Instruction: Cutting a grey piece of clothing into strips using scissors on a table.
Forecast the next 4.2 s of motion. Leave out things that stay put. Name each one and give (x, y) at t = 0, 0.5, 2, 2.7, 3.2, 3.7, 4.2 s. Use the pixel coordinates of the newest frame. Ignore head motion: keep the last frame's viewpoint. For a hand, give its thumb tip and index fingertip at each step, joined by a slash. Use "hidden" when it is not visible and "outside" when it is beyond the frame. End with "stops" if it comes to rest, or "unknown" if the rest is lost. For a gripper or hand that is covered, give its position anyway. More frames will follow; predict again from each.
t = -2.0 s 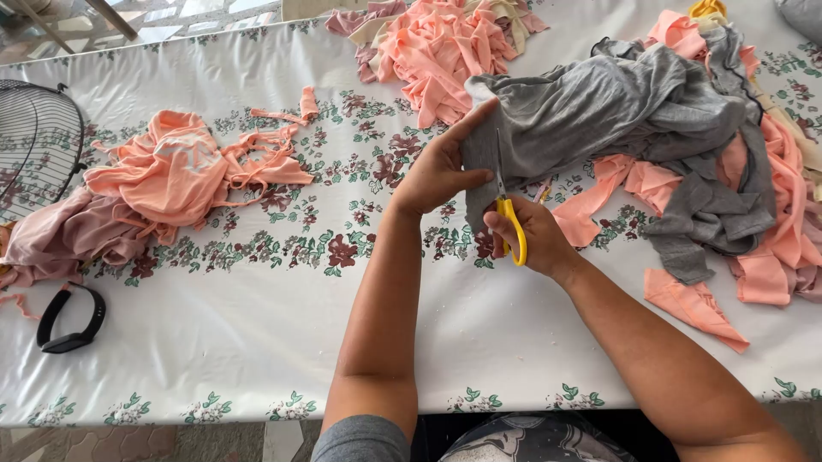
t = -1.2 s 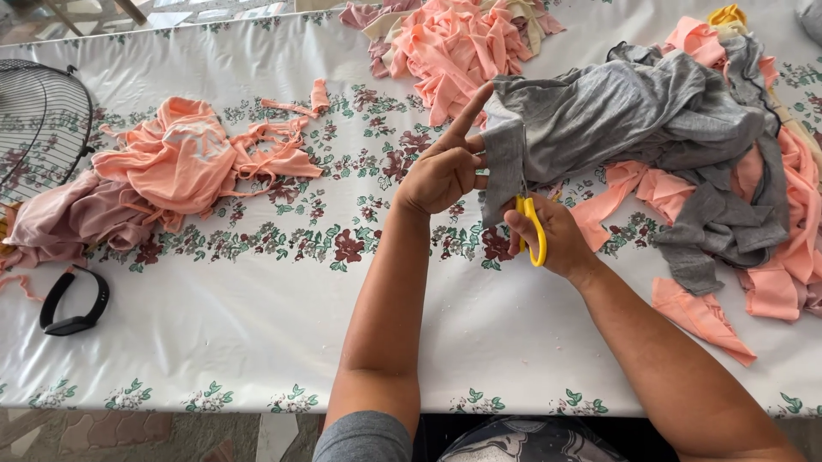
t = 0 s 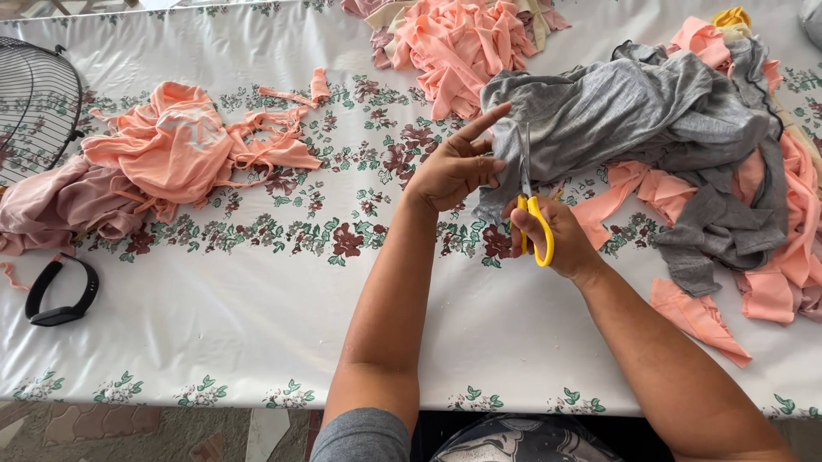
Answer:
yellow-handled scissors: (528, 198) (526, 198) (521, 200) (519, 198) (514, 203) stops
left hand: (502, 162)/(503, 107) (497, 163)/(502, 108) (504, 152)/(507, 121) (508, 156)/(508, 103) (494, 154)/(486, 91) (491, 144)/(482, 84) (484, 151)/(458, 61)
right hand: (518, 211)/(508, 223) (514, 215)/(507, 221) (508, 214)/(504, 228) (505, 217)/(502, 226) (498, 219)/(496, 222) (493, 222)/(491, 223) (490, 219)/(492, 229)

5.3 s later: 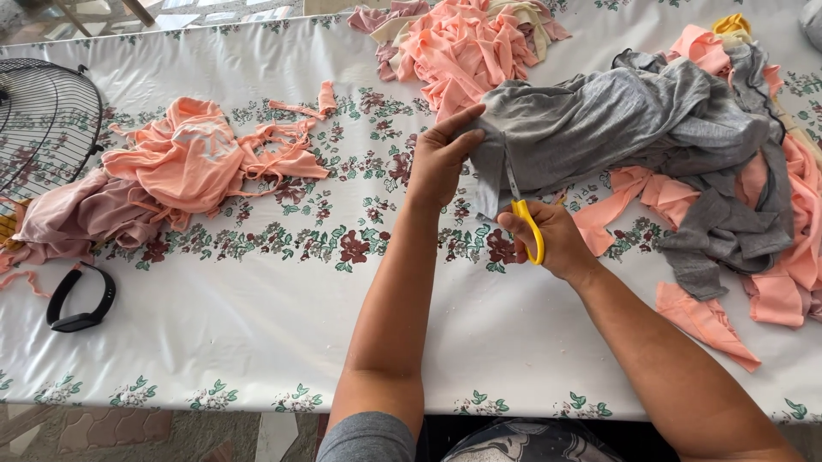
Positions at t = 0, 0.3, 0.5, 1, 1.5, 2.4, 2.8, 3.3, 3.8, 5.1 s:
yellow-handled scissors: (518, 201) (518, 201) (521, 199) (527, 196) (542, 186) (541, 187) (527, 203) (545, 190) (812, 112) (666, 40)
grey garment: (629, 123) (631, 123) (632, 122) (629, 122) (634, 123) (634, 127) (624, 129) (617, 126) (615, 99) (575, 127)
left hand: (480, 134)/(475, 105) (470, 132)/(467, 106) (474, 129)/(479, 103) (463, 120)/(457, 91) (513, 193)/(511, 172) (439, 138)/(444, 139) (425, 99)/(439, 111) (360, 84)/(381, 71) (325, 83)/(338, 59) (424, 121)/(428, 117)
right hand: (503, 218)/(501, 223) (505, 218)/(502, 223) (509, 215)/(505, 222) (523, 208)/(508, 221) (547, 192)/(517, 204) (537, 196)/(520, 206) (520, 223)/(515, 232) (550, 196)/(557, 177) outside/(815, 50) (665, 3)/(684, 19)

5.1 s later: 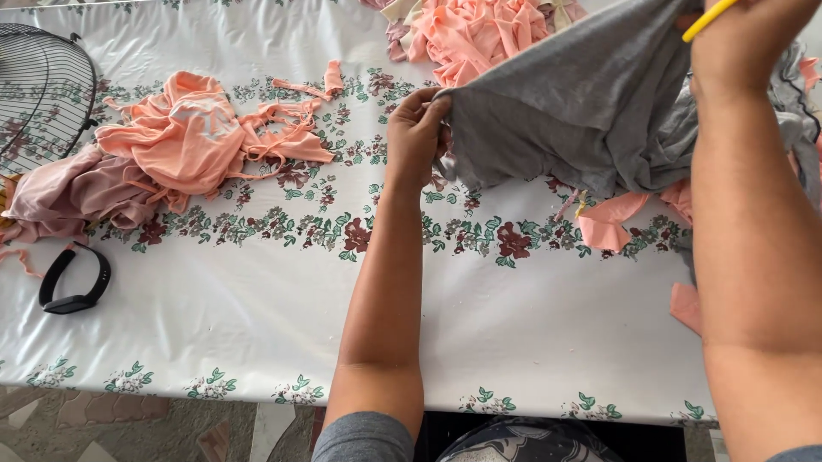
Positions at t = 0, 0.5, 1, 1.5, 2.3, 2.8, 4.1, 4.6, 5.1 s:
yellow-handled scissors: (713, 15) (676, 38) (541, 116) (523, 132) (617, 61) (651, 46) (686, 82) (657, 87) (627, 94)
grey garment: (604, 109) (617, 130) (643, 122) (648, 120) (682, 117) (701, 115) (704, 123) (699, 121) (702, 116)
left hand: (442, 99)/(446, 95) (457, 118)/(459, 118) (451, 133)/(458, 111) (455, 156)/(458, 146) (477, 103)/(490, 94) (465, 89)/(479, 78) (548, 130)/(554, 136) (499, 117)/(496, 116) (469, 101)/(462, 107)
right hand: outside (663, 63)/(692, 28) (531, 136)/(546, 121) (522, 140)/(528, 129) (580, 86)/(599, 75) (597, 73)/(620, 63) (609, 92)/(640, 88) (598, 99)/(625, 102) (586, 132)/(604, 126)

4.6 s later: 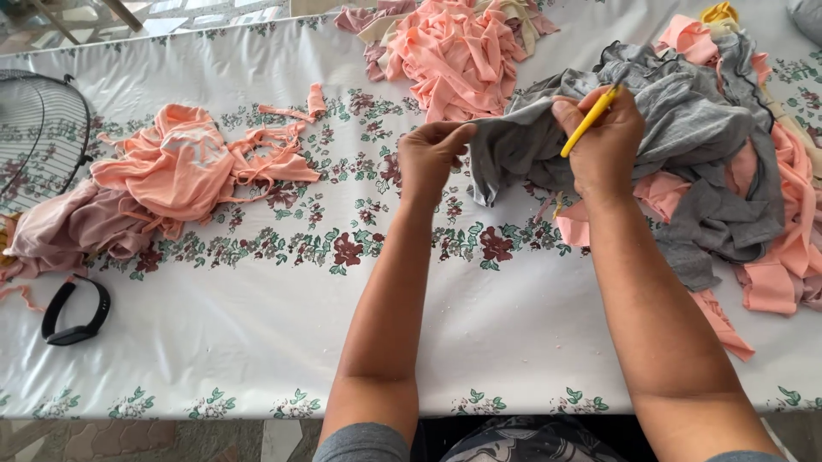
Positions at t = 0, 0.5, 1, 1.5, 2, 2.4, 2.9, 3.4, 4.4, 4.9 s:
yellow-handled scissors: (611, 92) (585, 101) (555, 107) (546, 109) (747, 69) (618, 77) (417, 247) (575, 107) (553, 154) (516, 193)
grey garment: (652, 122) (653, 117) (646, 121) (635, 120) (580, 117) (597, 128) (592, 127) (623, 115) (597, 125) (591, 128)
left hand: (470, 129)/(467, 129) (438, 116)/(432, 123) (472, 126)/(474, 127) (487, 133)/(487, 136) (444, 174)/(429, 159) (453, 131)/(453, 140) (470, 137)/(478, 139) (383, 111)/(466, 86) (449, 144)/(448, 140) (427, 127)/(436, 108)
right hand: (560, 106)/(584, 109) (551, 139)/(567, 132) (515, 135)/(539, 125) (510, 142)/(525, 129) (698, 60)/(713, 58) (573, 89)/(589, 67) (429, 290)/(443, 256) (523, 140)/(546, 125) (522, 185)/(534, 140) (521, 233)/(503, 209)

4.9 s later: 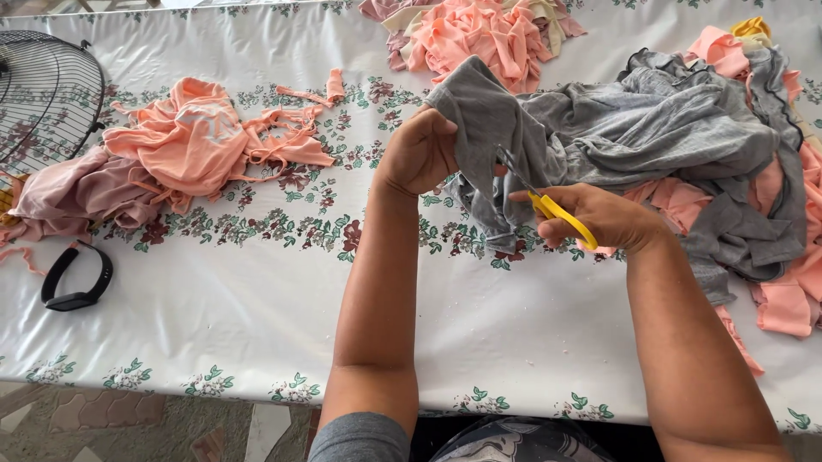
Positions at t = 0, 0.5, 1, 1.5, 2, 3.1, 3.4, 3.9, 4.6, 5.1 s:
yellow-handled scissors: (534, 195) (529, 183) (531, 178) (603, 132) (631, 124) (608, 125) (630, 124) (650, 118) (621, 128) (576, 150)
grey garment: (616, 135) (616, 130) (622, 130) (644, 128) (658, 127) (658, 129) (662, 131) (669, 123) (656, 134) (633, 131)
left hand: (450, 123)/(461, 104) (478, 140)/(480, 116) (485, 109)/(469, 109) (499, 114)/(501, 132) (489, 109)/(481, 116) (466, 99)/(515, 106) (528, 129)/(524, 150) (547, 163)/(550, 166) (507, 128)/(509, 99) (486, 145)/(478, 73)
right hand: (537, 235)/(518, 210) (526, 224)/(511, 203) (522, 209)/(506, 184) (550, 152)/(572, 130) (566, 153)/(593, 123) (574, 148)/(616, 110) (565, 150)/(588, 125) (583, 135)/(611, 113) (572, 158)/(586, 116) (538, 172)/(550, 143)

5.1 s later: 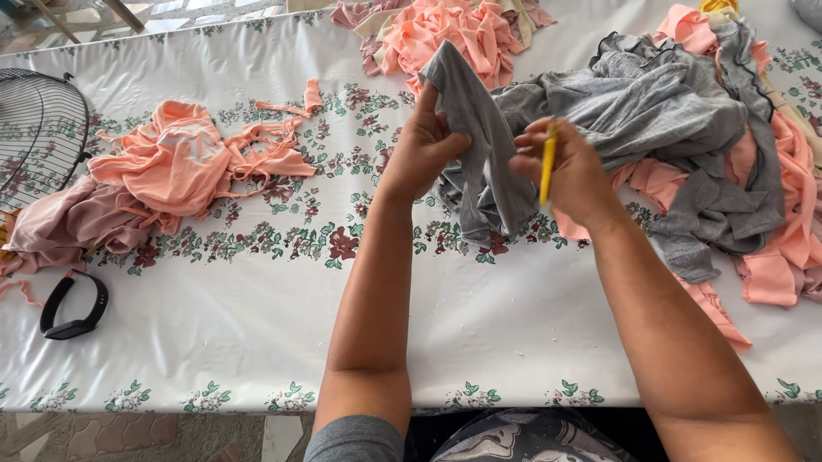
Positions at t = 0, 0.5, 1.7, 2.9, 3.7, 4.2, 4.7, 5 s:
yellow-handled scissors: (551, 141) (567, 121) (493, 176) (492, 178) (497, 171) (497, 171) (505, 168) (504, 168)
left hand: (463, 144)/(449, 74) (442, 150)/(435, 76) (478, 157)/(466, 95) (477, 152)/(456, 84) (476, 170)/(466, 97) (470, 144)/(450, 81) (439, 104)/(482, 124) (446, 100)/(484, 127)
right hand: (516, 166)/(525, 136) (530, 151)/(551, 118) (482, 199)/(481, 204) (474, 201)/(472, 198) (483, 195)/(479, 192) (484, 195)/(481, 191) (490, 191)/(489, 194) (492, 187)/(487, 194)

